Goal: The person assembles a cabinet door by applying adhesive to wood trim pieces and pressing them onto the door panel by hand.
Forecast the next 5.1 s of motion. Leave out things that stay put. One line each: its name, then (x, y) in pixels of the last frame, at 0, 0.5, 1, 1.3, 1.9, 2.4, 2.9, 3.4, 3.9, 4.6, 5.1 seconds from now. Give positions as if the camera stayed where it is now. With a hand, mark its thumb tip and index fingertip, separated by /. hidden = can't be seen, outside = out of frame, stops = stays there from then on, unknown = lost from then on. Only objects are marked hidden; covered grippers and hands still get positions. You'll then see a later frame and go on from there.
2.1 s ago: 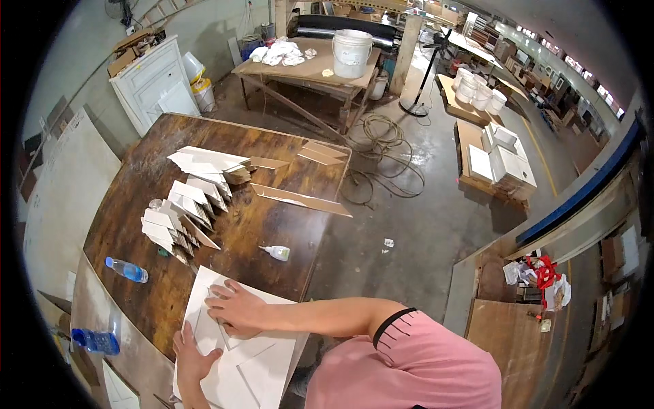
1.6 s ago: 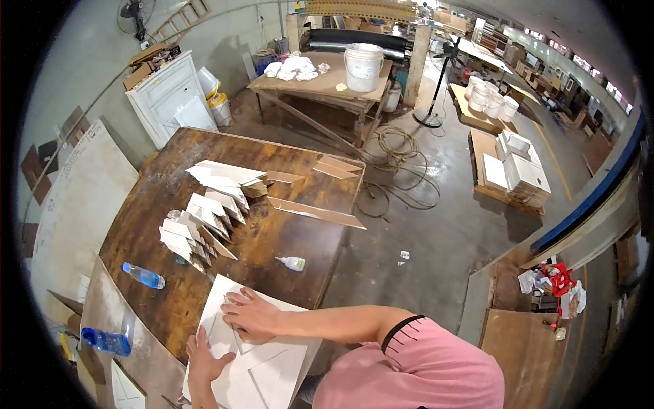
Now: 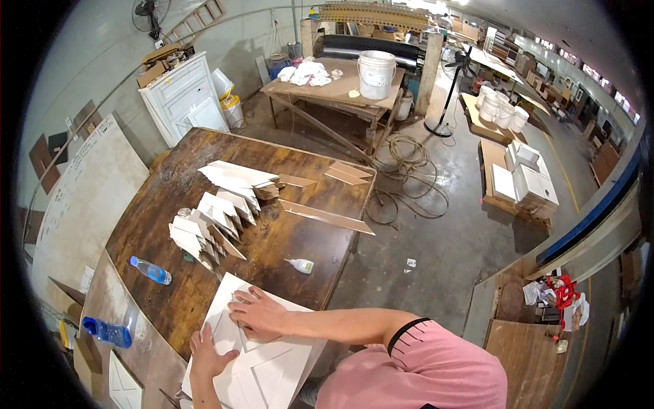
right hand: (251, 333)/(238, 319) (250, 331)/(238, 319) (249, 330)/(238, 319) (249, 329)/(238, 319) (249, 331)/(238, 319) (249, 331)/(238, 319) (249, 331)/(238, 320) (252, 329)/(236, 316) (253, 325)/(240, 316) (255, 322)/(240, 312) (259, 316)/(241, 308)

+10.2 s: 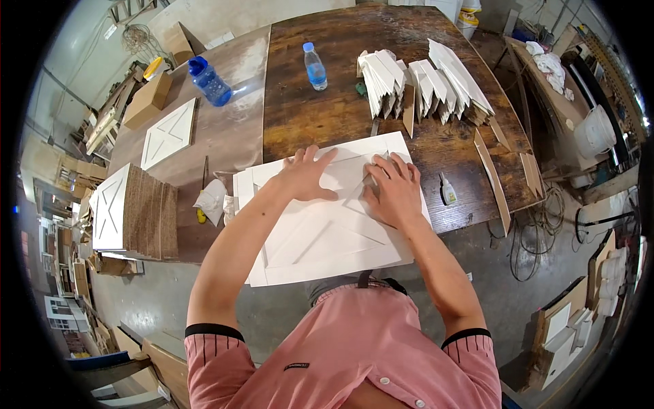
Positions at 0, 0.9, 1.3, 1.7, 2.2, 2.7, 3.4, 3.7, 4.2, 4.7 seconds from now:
left hand: (331, 199)/(332, 151) (326, 197)/(332, 150) (334, 224)/(333, 195) (336, 225)/(334, 199) (335, 222)/(336, 201) (335, 224)/(337, 202) (338, 225)/(336, 201) (344, 227)/(340, 201) (350, 233)/(348, 206) (353, 233)/(348, 207)
right hand: (371, 192)/(371, 171) (371, 188)/(370, 170) (373, 187)/(371, 169) (372, 188)/(369, 169) (371, 189)/(368, 170) (372, 190)/(367, 172) (370, 190)/(368, 171) (368, 195)/(371, 173) (378, 197)/(377, 175) (383, 198)/(380, 175)

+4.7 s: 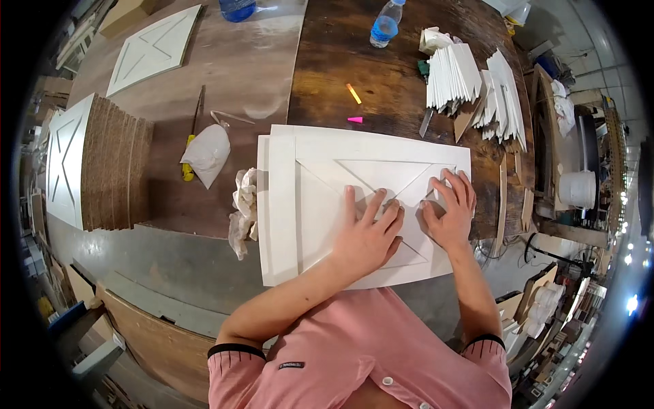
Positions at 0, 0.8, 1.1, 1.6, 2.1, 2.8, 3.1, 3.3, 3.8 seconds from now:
left hand: (395, 239)/(399, 210) (393, 241)/(396, 216) (393, 241)/(395, 215) (391, 240)/(396, 214) (383, 240)/(391, 212) (383, 233)/(384, 201) stops
right hand: (428, 205)/(434, 183) (425, 206)/(432, 183) (422, 206)/(430, 185) (423, 207)/(430, 184) (416, 209)/(423, 185) (406, 201)/(417, 177) stops

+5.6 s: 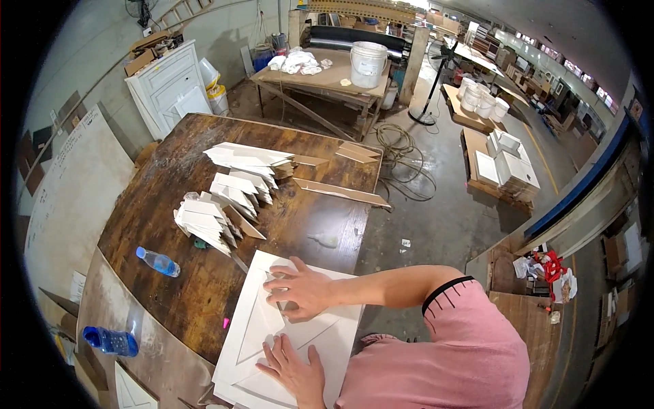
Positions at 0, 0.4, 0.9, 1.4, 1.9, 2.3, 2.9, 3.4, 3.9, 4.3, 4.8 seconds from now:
left hand: (313, 352)/(283, 338) (314, 352)/(283, 338) (314, 352)/(283, 338) (314, 352)/(284, 338) (316, 352)/(285, 338) (317, 346)/(287, 334) (319, 346)/(288, 332) (316, 342)/(285, 332) (309, 344)/(283, 337) (301, 343)/(282, 337) (308, 337)/(287, 332)

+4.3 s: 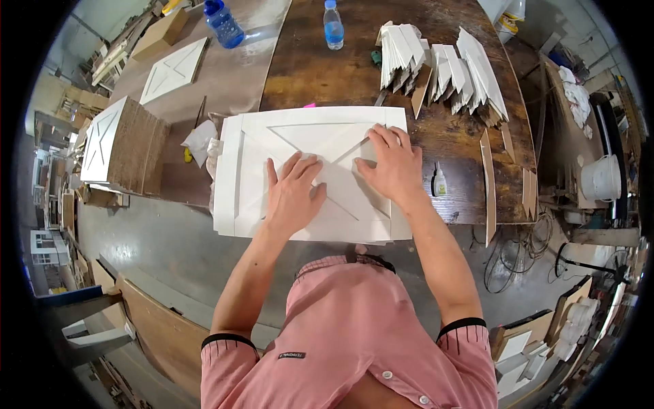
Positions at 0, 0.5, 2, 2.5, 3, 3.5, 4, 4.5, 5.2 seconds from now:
white cabinet door with X trim: (322, 171) (322, 171) (322, 171) (322, 171) (313, 172) (323, 169) (166, 139) (116, 130) (102, 136)
left hand: (319, 186)/(319, 164) (327, 191)/(327, 167) (361, 126)/(345, 107) (346, 129)/(335, 102) (229, 211)/(216, 198) (240, 225)/(234, 206) (110, 205)/(119, 184) (133, 162)/(142, 152) (235, 254)/(243, 252)
right hand: (361, 163)/(374, 134) (352, 164)/(355, 143) (348, 185)/(356, 168) (362, 187)/(365, 172) (396, 187)/(408, 171) (424, 185)/(434, 163) (309, 123)/(309, 115) (164, 98)/(170, 97) (137, 106)/(141, 109)

